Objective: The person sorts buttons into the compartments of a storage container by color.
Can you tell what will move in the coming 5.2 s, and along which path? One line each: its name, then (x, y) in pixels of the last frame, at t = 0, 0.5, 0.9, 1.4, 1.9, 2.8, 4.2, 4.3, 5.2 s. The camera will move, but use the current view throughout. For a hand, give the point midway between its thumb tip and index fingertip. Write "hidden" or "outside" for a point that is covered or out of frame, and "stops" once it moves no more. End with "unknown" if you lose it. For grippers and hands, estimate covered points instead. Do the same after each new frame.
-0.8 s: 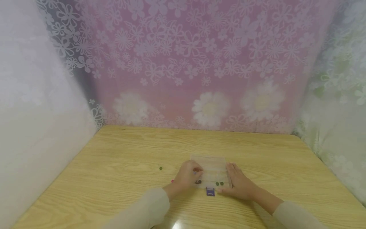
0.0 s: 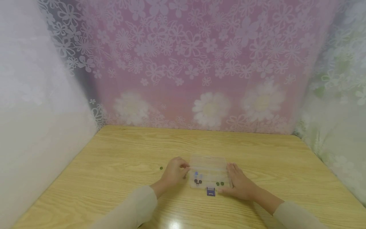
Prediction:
dark green button: (161, 168) hidden hidden hidden hidden (161, 168) (166, 166) (167, 167) (178, 169)
left hand: (194, 168) (185, 165) (179, 166) (172, 165) (167, 165) (165, 168) (168, 166) (170, 166) (180, 168)

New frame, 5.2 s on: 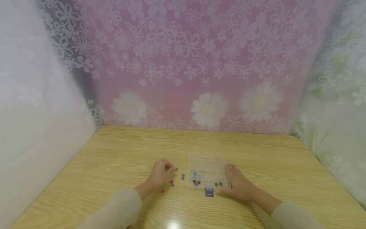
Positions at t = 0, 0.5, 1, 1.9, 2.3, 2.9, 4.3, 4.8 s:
dark green button: (176, 169) (186, 171) (197, 173) (213, 178) (220, 180) (221, 184) stops
left hand: (179, 168) (188, 170) (200, 173) (216, 177) (223, 179) (224, 185) (203, 173) (188, 169)

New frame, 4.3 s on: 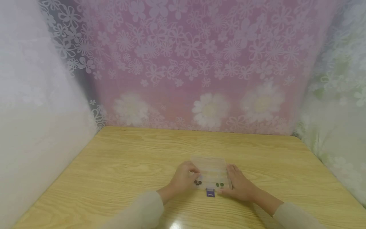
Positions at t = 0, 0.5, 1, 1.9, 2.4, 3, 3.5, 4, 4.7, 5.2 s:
gray button: (184, 176) (184, 176) (184, 176) (184, 175) (184, 174) (184, 171) (187, 168) (196, 167) (209, 172) (216, 175)
left hand: (204, 173) (189, 170) (188, 173) (187, 175) (187, 174) (187, 170) (191, 168) (199, 167) (212, 171) (219, 174)

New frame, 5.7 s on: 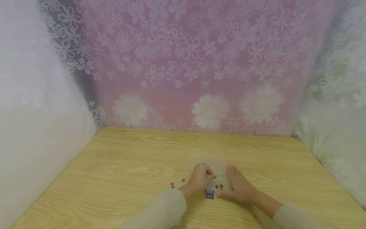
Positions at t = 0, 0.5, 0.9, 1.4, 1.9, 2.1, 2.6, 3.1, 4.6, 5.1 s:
left hand: (218, 177) (218, 178) (218, 177) (216, 175) (212, 173) (211, 173) (207, 170) (196, 167) (187, 180) (186, 179)

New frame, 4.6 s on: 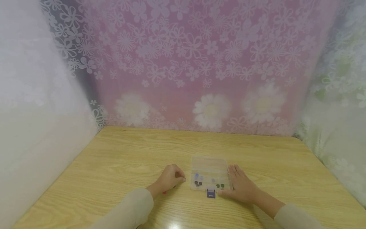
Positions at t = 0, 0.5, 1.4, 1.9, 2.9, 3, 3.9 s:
gray button: (185, 179) (185, 179) (187, 170) (193, 169) (208, 171) (209, 172) (216, 175)
left hand: (188, 180) (188, 179) (190, 170) (196, 169) (211, 171) (212, 171) (219, 175)

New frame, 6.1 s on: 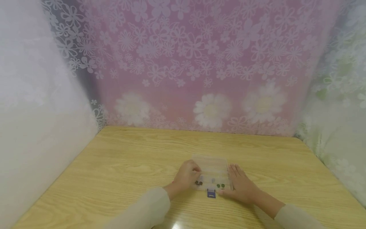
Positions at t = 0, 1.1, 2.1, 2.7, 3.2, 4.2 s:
pink-red button: hidden hidden (174, 183) (173, 182) (174, 181) (179, 173)
left hand: (205, 173) (189, 171) (179, 182) (178, 183) (177, 180) (182, 172)

